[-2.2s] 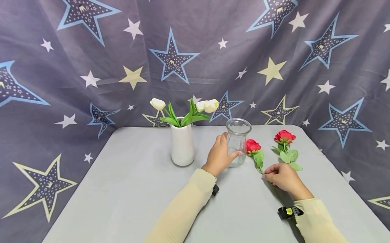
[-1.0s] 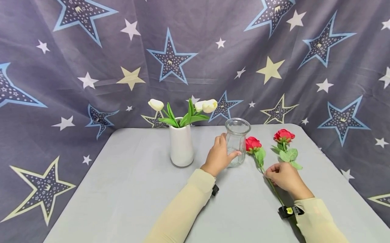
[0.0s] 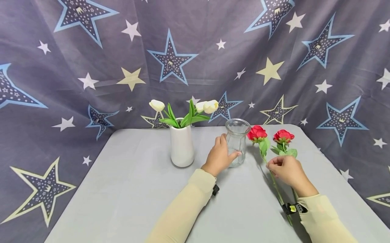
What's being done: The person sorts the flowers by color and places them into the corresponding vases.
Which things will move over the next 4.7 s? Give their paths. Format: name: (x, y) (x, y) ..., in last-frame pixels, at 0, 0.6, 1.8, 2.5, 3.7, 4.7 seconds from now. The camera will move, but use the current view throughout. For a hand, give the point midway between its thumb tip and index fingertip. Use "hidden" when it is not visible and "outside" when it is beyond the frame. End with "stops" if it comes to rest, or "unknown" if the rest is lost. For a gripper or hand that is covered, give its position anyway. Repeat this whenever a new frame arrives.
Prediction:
red rose with green stem: (263, 148) (266, 142) (271, 124) (279, 112) (291, 99) (325, 102)
right hand: (262, 165) (263, 160) (264, 145) (265, 134) (271, 119) (291, 113)

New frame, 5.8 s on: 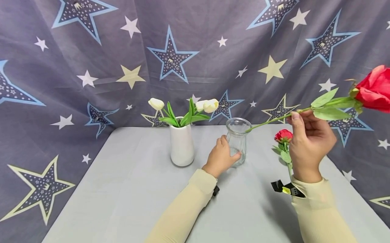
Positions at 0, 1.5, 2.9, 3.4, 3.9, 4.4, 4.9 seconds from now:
red rose with green stem: (332, 105) (296, 110) (260, 109) (255, 111) (250, 112) stops
right hand: (290, 113) (266, 118) (245, 122) (241, 125) (238, 127) stops

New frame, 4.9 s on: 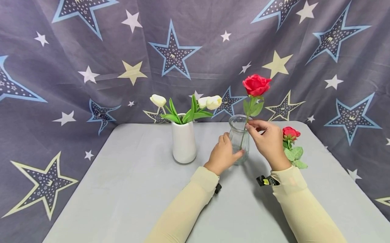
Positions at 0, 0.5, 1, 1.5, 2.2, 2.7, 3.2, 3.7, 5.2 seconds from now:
red rose with green stem: (252, 107) (240, 106) stops
right hand: (241, 124) (241, 123) (243, 123) (251, 124) (262, 133) (270, 141) (279, 147) (284, 154) (287, 169)

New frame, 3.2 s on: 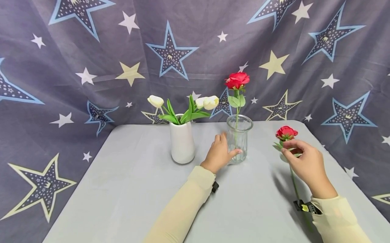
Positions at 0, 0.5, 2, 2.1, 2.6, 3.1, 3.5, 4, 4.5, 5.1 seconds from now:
red rose with green stem: (286, 153) (286, 153) (286, 153) (286, 153) (290, 154) (290, 154) (290, 148) (293, 140) (297, 129) (298, 113)
right hand: (276, 146) (282, 153) (284, 168) (285, 169) (286, 175) (286, 175) (285, 170) (287, 163) (289, 152) (286, 141)

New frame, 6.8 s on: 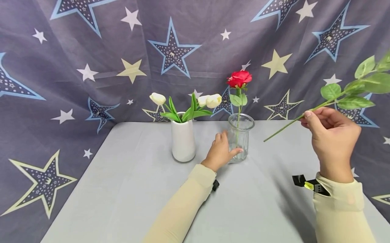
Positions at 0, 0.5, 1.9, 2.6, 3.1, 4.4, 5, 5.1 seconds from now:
red rose with green stem: (347, 93) (355, 90) (325, 92) (303, 97) (308, 104) (287, 108) (281, 111) (277, 112)
right hand: (302, 112) (306, 104) (278, 109) (263, 114) (263, 114) (250, 120) (246, 123) (244, 124)

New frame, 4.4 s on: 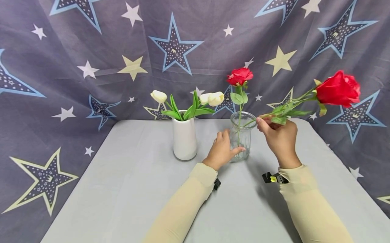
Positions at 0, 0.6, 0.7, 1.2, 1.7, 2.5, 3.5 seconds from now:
red rose with green stem: (291, 107) (284, 110) (281, 110) (277, 108) (278, 105) (283, 105) (274, 108)
right hand: (253, 118) (249, 122) (247, 123) (245, 123) (246, 122) (247, 119) (244, 131)

